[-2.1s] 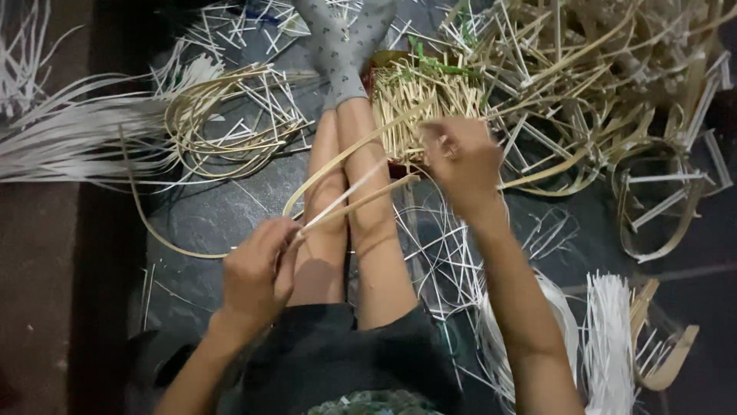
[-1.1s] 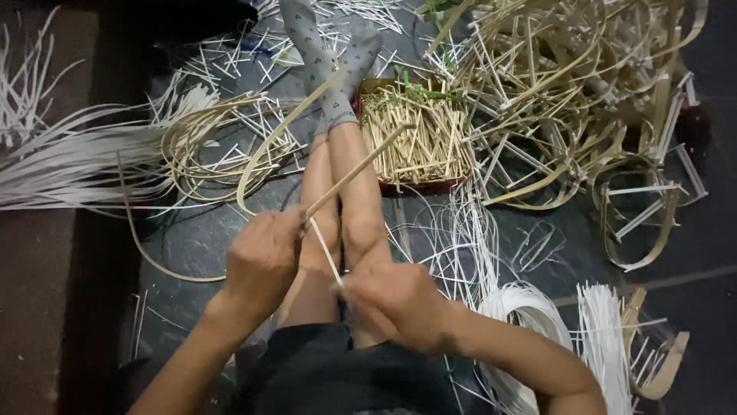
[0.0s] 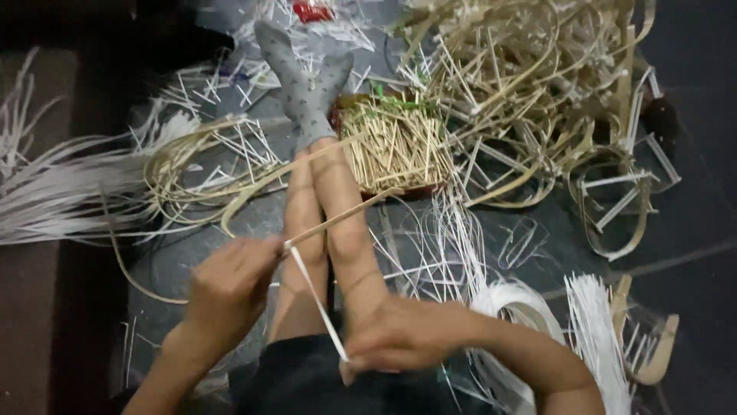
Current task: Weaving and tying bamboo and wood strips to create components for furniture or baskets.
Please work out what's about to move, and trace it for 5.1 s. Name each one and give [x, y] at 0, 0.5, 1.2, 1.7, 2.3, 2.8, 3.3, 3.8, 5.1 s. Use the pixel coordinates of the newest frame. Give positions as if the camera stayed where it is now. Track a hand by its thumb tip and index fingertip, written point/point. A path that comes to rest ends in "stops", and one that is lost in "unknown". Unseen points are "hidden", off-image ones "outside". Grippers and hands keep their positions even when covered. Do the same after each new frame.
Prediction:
curved bamboo strip with attached wooden cross stick: [248, 194] [256, 194] [274, 192] [222, 160] [271, 186] [298, 219] [293, 212] [251, 203] [279, 212]
white plastic binding strip: [319, 305] [347, 302] [351, 293] [382, 243] [321, 251] [311, 265] [401, 228] [379, 260] [300, 244]
left hand: [276, 265]/[280, 247] [299, 271]/[300, 250] [303, 284]/[314, 257] [212, 226]/[214, 211] [300, 250]/[303, 232] [299, 284]/[307, 263] [305, 280]/[309, 261] [286, 279]/[299, 253] [286, 246]/[286, 236]
right hand: [361, 366]/[354, 371] [363, 318]/[353, 327] [339, 348]/[344, 370] [585, 257]/[576, 268] [335, 286]/[326, 266] [358, 261]/[347, 258] [356, 300]/[346, 300] [348, 310]/[348, 325] [314, 270]/[309, 249]

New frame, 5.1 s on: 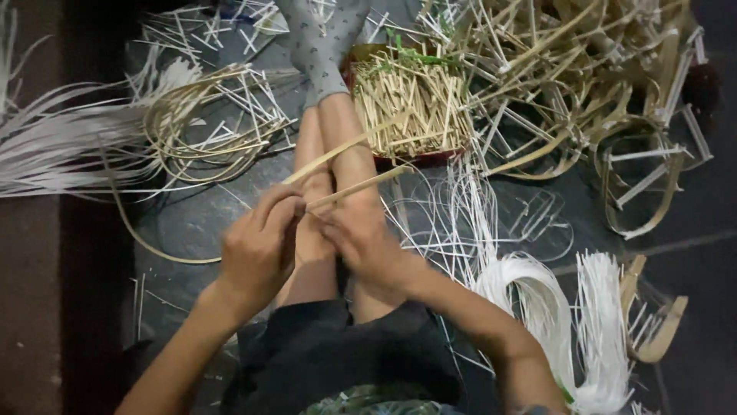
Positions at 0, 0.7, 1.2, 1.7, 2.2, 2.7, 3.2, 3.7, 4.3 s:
curved bamboo strip with attached wooden cross stick: [294, 179] [260, 193] [270, 194] [259, 195] [265, 201] [264, 198] [271, 205] [287, 209] [314, 215]
white plastic binding strip: [313, 213] [300, 260] [304, 237] [304, 209] [306, 184] [315, 193] [318, 201] [321, 204] [325, 268]
left hand: [299, 215]/[300, 205] [273, 241]/[283, 208] [278, 236]/[285, 208] [277, 234]/[279, 220] [284, 237]/[286, 221] [296, 244]/[292, 235] [295, 253]/[296, 235] [295, 248]/[304, 226] [294, 243]/[302, 221]
right hand: [326, 242]/[321, 219] [325, 312]/[335, 302] [333, 261]/[323, 245] [330, 164]/[337, 159] [321, 144]/[320, 148] [331, 156]/[336, 155] [340, 168]/[343, 168] [345, 194]/[348, 198] [349, 292]/[341, 291]

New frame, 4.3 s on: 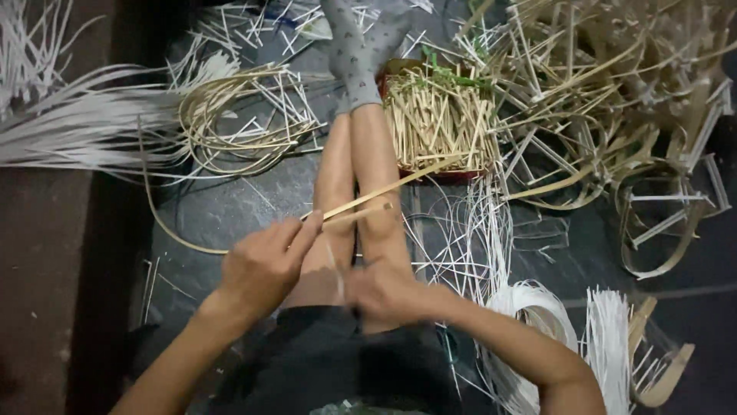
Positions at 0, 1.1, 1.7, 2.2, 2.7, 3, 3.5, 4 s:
curved bamboo strip with attached wooden cross stick: [328, 214] [303, 206] [313, 214] [316, 219] [309, 215] [311, 217] [300, 209] [293, 231]
white plastic binding strip: [335, 267] [363, 246] [334, 232] [335, 277] [339, 274] [339, 277] [341, 268] [348, 221]
left hand: [307, 242]/[316, 219] [301, 248]/[310, 228] [319, 262]/[321, 242] [315, 254]/[323, 231] [312, 256]/[325, 232] [318, 257]/[325, 238] [308, 258]/[324, 231] [224, 212]/[225, 198]
right hand: [357, 292]/[349, 291] [390, 237]/[392, 227] [358, 224]/[349, 214] [352, 298]/[346, 298] [364, 310]/[356, 305] [351, 291]/[353, 297] [367, 280]/[359, 280] [480, 238]/[482, 243]

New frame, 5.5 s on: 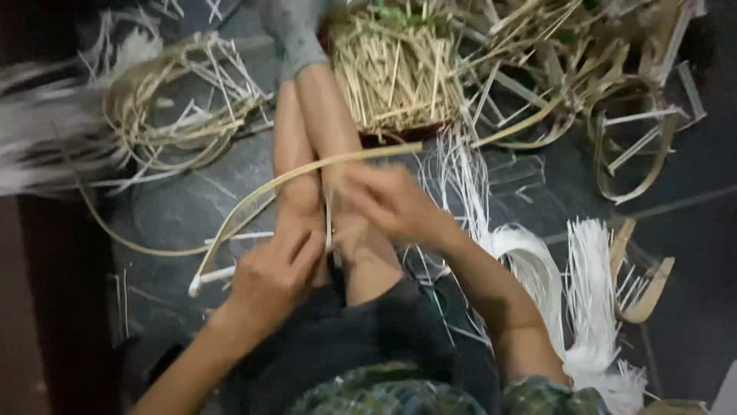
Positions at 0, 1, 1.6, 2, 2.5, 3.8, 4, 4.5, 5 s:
curved bamboo strip with attached wooden cross stick: [271, 184] [295, 204] [281, 197] [283, 209] [265, 213] [285, 209] [290, 213] [303, 211] [291, 200]
white plastic binding strip: [329, 219] [343, 243] [347, 259] [338, 283] [357, 249] [355, 287] [375, 293] [419, 251] [417, 272]
left hand: [312, 253]/[316, 232] [319, 254]/[319, 242] [319, 263]/[327, 245] [314, 262]/[322, 242] [302, 252]/[302, 241] [333, 271]/[343, 275] [348, 269]/[359, 270] [396, 224]/[399, 201] [373, 150]/[372, 143]
right hand: [347, 194]/[340, 194] [351, 255]/[348, 263] [364, 265]/[358, 275] [355, 314]/[351, 324] [401, 253]/[398, 254] [377, 276]/[366, 263] [373, 280]/[363, 269] [426, 226]/[421, 217] [415, 239]/[413, 234]

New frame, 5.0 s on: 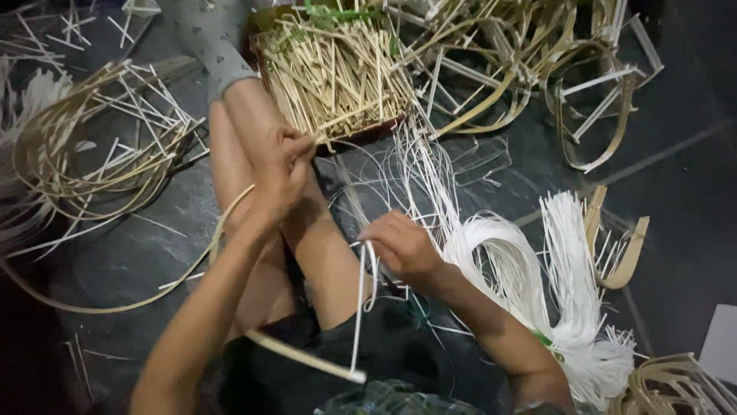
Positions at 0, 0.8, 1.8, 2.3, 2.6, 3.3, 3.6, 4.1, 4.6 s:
curved bamboo strip with attached wooden cross stick: [221, 225] [143, 399] [150, 399] [148, 402] [148, 403] [139, 410] [141, 409] [145, 414] [156, 410]
white plastic binding strip: [373, 277] [337, 332] [335, 320] [334, 331] [316, 339] [356, 265] [386, 285] [318, 314] [317, 323]
left hand: [308, 148]/[306, 140] [318, 339]/[300, 309] [326, 351]/[310, 323] [299, 350]/[310, 320] [300, 357]/[313, 323] [288, 355]/[303, 321] [287, 352]/[304, 319] [289, 358]/[302, 327] [291, 355]/[312, 320]
right hand: [366, 242]/[363, 237] [321, 310]/[312, 302] [310, 298]/[310, 299] [312, 301]/[306, 304] [313, 304]/[307, 300] [430, 213]/[435, 230] [336, 351]/[328, 343] [329, 292]/[331, 310] [320, 322]/[325, 342]

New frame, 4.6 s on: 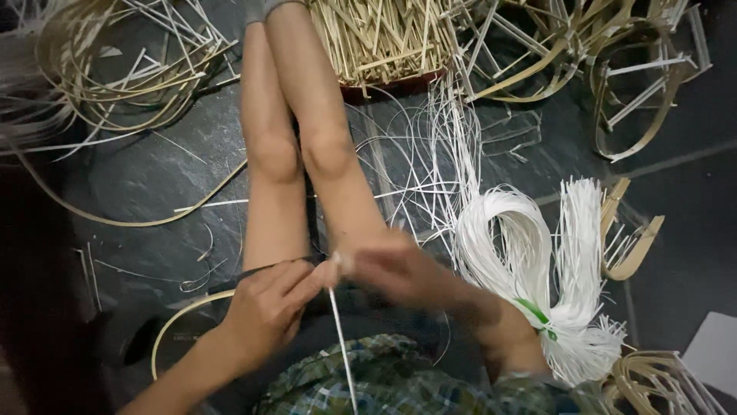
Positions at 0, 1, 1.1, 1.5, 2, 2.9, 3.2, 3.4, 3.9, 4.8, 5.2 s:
curved bamboo strip with attached wooden cross stick: [165, 327] [318, 310] [318, 311] [272, 377] [237, 383] [182, 316] [327, 316] [323, 318] [338, 314] [310, 304] [214, 342]
white plastic binding strip: [340, 263] [312, 218] [312, 221] [306, 212] [362, 242] [311, 219] [309, 225] [307, 229] [319, 236] [299, 209] [309, 213]
left hand: [302, 294]/[330, 261] [297, 230]/[308, 211] [296, 236]/[308, 214] [258, 204]/[260, 186] [241, 186]/[243, 170] [294, 230]/[307, 211] [296, 235]/[308, 217] [299, 239]/[313, 213] [313, 235]/[328, 222] [301, 222]/[311, 204] [296, 228]/[310, 208]
right hand: [345, 262]/[344, 284] [326, 231]/[323, 205] [325, 227]/[321, 215] [356, 236]/[339, 239] [493, 262]/[480, 256] [325, 222]/[330, 211] [321, 230]/[328, 213] [314, 237]/[296, 216] [328, 232]/[327, 217] [328, 182]/[325, 168] [348, 251]/[342, 249]

